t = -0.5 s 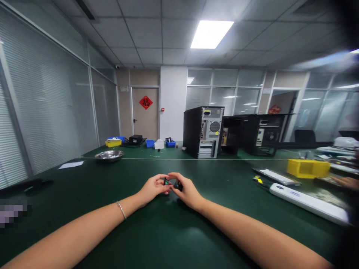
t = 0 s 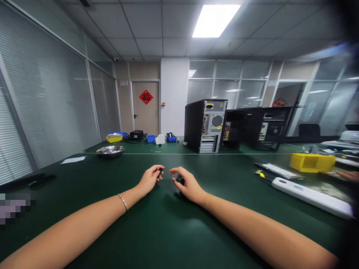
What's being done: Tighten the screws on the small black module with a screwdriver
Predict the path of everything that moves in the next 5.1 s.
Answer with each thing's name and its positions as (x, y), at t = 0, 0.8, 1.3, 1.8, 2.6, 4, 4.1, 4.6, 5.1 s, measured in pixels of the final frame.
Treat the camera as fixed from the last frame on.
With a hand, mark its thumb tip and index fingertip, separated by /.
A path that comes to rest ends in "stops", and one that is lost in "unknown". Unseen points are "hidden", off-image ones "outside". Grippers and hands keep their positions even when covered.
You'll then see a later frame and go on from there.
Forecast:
small black module with green circuit board: (160, 173) (162, 174) (166, 178) (166, 179) (166, 180) (167, 175) (167, 177) stops
left hand: (162, 172)/(165, 168) (167, 176)/(168, 172) (169, 180)/(170, 176) (169, 181)/(171, 176) (169, 183)/(171, 178) (167, 174)/(167, 171) (168, 176)/(168, 173) (170, 179)/(170, 175) (170, 179)/(170, 176)
right hand: (174, 179)/(170, 173) (174, 176)/(171, 175) (173, 180)/(169, 178) (173, 180)/(172, 182) stops

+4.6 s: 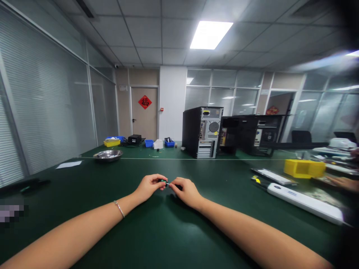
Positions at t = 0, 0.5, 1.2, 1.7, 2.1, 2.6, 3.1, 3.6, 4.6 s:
small black module with green circuit board: (165, 184) (166, 185) (167, 192) (164, 192) (163, 187) (166, 184) (166, 184) (167, 183) (166, 181)
left hand: (167, 185)/(168, 181) (168, 185)/(168, 182) (170, 191)/(171, 195) (172, 196)/(166, 191) (165, 193)/(164, 185) (167, 191)/(166, 182) (168, 190)/(167, 182) (168, 190)/(167, 181) (166, 181)/(168, 177)
right hand: (171, 185)/(169, 189) (170, 185)/(170, 190) (173, 182)/(171, 187) (175, 188)/(172, 187) (174, 193)/(171, 192) (172, 186)/(174, 185) stops

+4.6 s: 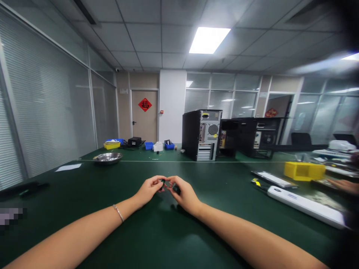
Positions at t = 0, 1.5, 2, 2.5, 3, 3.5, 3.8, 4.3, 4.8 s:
right hand: (171, 189)/(170, 189) (169, 192)/(165, 186) (169, 193)/(167, 189) (169, 191)/(164, 185) (167, 192)/(161, 180) (167, 191)/(164, 182) (169, 187)/(168, 188) (170, 187)/(168, 191) (170, 187)/(168, 192)

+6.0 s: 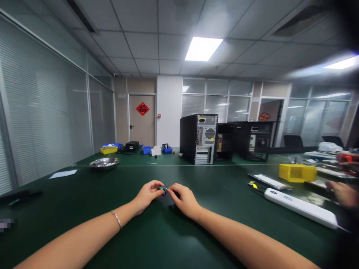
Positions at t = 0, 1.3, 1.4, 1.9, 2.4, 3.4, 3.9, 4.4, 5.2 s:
small black module with green circuit board: (163, 190) (162, 191) (162, 193) (164, 201) (163, 196) (165, 193) (162, 191) (160, 189) (163, 192)
left hand: (166, 192)/(164, 186) (165, 189)/(165, 188) (167, 193)/(167, 195) (168, 195)/(168, 198) (166, 203)/(166, 195) (167, 200)/(168, 189) (164, 188)/(165, 185) (163, 189)/(164, 187) (166, 194)/(167, 190)
right hand: (169, 191)/(167, 195) (170, 190)/(168, 194) (171, 190)/(168, 194) (170, 190)/(168, 194) (169, 205)/(169, 200) (168, 197)/(168, 192) (168, 199)/(162, 188) (170, 192)/(169, 187) (170, 193)/(171, 200)

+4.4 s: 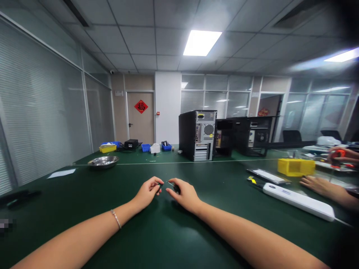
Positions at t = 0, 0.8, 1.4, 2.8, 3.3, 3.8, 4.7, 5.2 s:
left hand: (162, 186)/(163, 184) (165, 191)/(166, 187) (165, 191)/(166, 188) (164, 189)/(168, 187) (166, 189)/(167, 188) (166, 189)/(167, 185) (166, 189)/(167, 186) (166, 194)/(168, 200)
right hand: (168, 189)/(168, 184) (169, 190)/(170, 196) (167, 190)/(169, 197) (168, 190)/(169, 196) (168, 190)/(168, 197) (168, 189)/(168, 195) stops

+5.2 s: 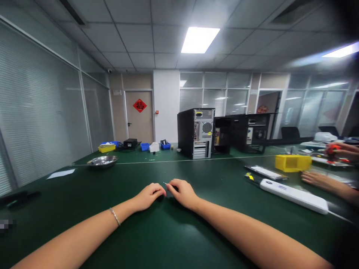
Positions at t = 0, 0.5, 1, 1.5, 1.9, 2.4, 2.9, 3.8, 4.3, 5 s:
small screwdriver with dark handle: (172, 187) (171, 190) (171, 192) (172, 189) (172, 189) (173, 189) (173, 190) (171, 191) (172, 193) (172, 195)
left hand: (165, 191)/(166, 197) (165, 193)/(163, 191) (162, 198)/(162, 188) (165, 198)/(164, 188) (165, 195)/(164, 185) (163, 187)/(164, 181) (163, 189)/(164, 183) (162, 188)/(164, 183) stops
right hand: (167, 185)/(169, 193) (167, 192)/(165, 192) (167, 200)/(165, 194) (166, 193)/(164, 188) (165, 192)/(162, 186) (166, 192)/(162, 182) (166, 191)/(162, 183) (166, 191)/(160, 188) (168, 196)/(160, 189) (169, 198)/(159, 190)

